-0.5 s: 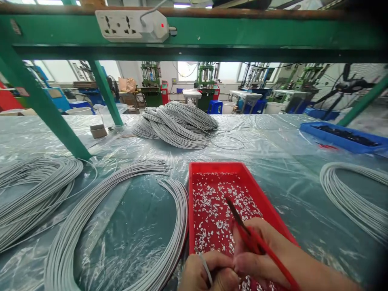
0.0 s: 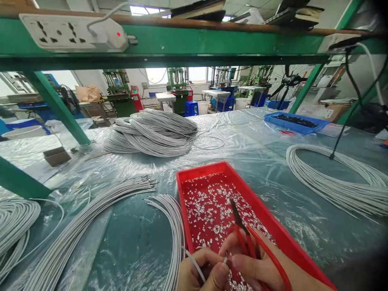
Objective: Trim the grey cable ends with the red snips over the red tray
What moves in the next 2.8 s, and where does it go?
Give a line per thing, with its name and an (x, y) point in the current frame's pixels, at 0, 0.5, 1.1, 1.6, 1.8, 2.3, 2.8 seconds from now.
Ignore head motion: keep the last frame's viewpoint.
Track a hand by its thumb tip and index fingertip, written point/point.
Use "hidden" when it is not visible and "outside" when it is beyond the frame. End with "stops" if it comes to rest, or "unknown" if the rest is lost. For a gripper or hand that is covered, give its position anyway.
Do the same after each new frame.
red-handled snips: (250, 239) (281, 271) (304, 255) (290, 249) (283, 246) (291, 253) (305, 257)
single grey cable: (209, 271) outside outside outside outside (265, 290) outside
right hand: (227, 259)/(223, 258) outside (271, 286)/(264, 282) (262, 273)/(256, 271) (257, 264)/(255, 263) (274, 286)/(260, 273) outside/(281, 282)

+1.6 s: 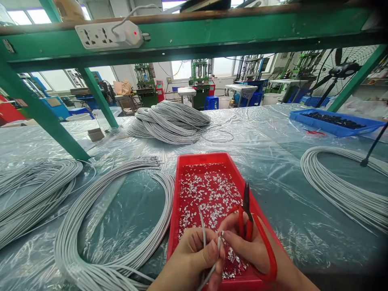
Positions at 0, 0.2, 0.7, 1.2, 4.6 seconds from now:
single grey cable: (215, 249) (212, 244) (215, 243) (220, 244) (203, 238)
left hand: (219, 239)/(220, 258) (216, 233)/(217, 253) (218, 233)/(219, 252) (228, 243)/(217, 264) (220, 238)/(218, 246)
right hand: (217, 230)/(218, 235) (216, 226)/(220, 230) (219, 236)/(218, 233) (220, 245)/(231, 241) (209, 234)/(225, 239)

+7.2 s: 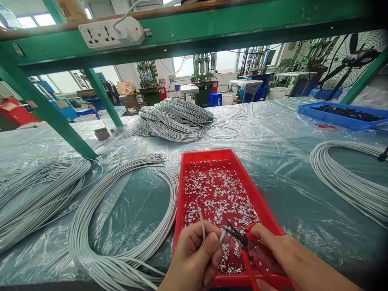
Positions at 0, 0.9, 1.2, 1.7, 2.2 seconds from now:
red-handled snips: (250, 249) (280, 260) (267, 257) (288, 241) (263, 211)
single grey cable: (213, 241) (232, 250) (231, 248) (229, 233) (229, 228)
left hand: (218, 230)/(220, 242) (247, 251)/(249, 255) (246, 248)/(243, 257) (252, 230)/(240, 241) (240, 223)/(234, 233)
right hand: (258, 262)/(246, 227) (242, 248)/(246, 255) (252, 254)/(266, 268) (263, 240)/(276, 245) (239, 217)/(243, 221)

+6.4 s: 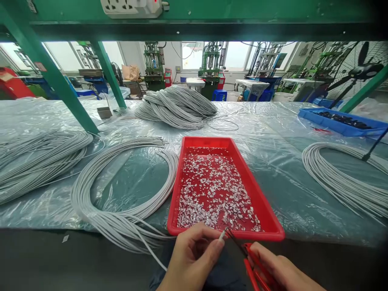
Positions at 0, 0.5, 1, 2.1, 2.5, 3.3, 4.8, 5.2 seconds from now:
red-handled snips: hidden hidden (254, 244) (257, 229) (250, 226) (262, 230) (265, 215) (240, 195)
single grey cable: (221, 238) (216, 241) (215, 243) (226, 241) (221, 236) (229, 233) (213, 210) (208, 211)
left hand: (223, 237)/(224, 242) (229, 245)/(223, 243) (216, 236)/(223, 255) (224, 236)/(230, 253) (220, 228)/(223, 247) (237, 239)/(223, 245) (214, 210)/(212, 220) (214, 210)/(217, 218)

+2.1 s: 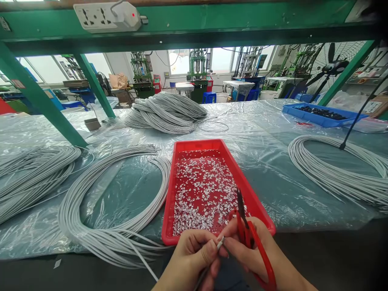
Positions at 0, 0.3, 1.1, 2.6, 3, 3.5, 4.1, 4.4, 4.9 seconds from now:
red-handled snips: (247, 229) (241, 226) (252, 229) (254, 214) (230, 196) (231, 209) (231, 239) (232, 234) (243, 225)
single grey cable: (219, 245) (214, 240) (221, 236) (205, 215) (199, 217) (212, 228) (205, 229) (189, 232) (209, 229)
left hand: (217, 240)/(225, 256) (212, 233)/(217, 252) (227, 242)/(217, 250) (206, 215)/(205, 225) (203, 215)/(209, 222) (217, 229)/(211, 238) (214, 226)/(206, 238) (200, 228)/(195, 237) (209, 226)/(207, 238)
right hand: (213, 244)/(221, 244) (211, 237)/(214, 232) (215, 241)/(229, 235) (222, 201)/(229, 215) (213, 201)/(227, 205) (214, 222)/(219, 222) (232, 283)/(224, 225) (237, 254)/(227, 225) (205, 236)/(213, 232)

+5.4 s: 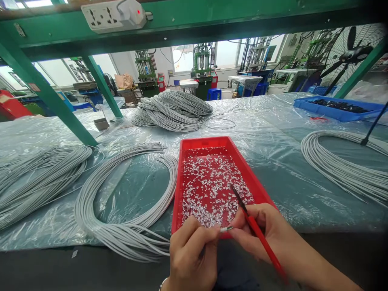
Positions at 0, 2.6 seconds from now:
single grey cable: (223, 230) (216, 211)
left hand: (212, 228)/(219, 239) (218, 209)/(219, 207)
right hand: (221, 236)/(237, 237) (251, 226)/(237, 208)

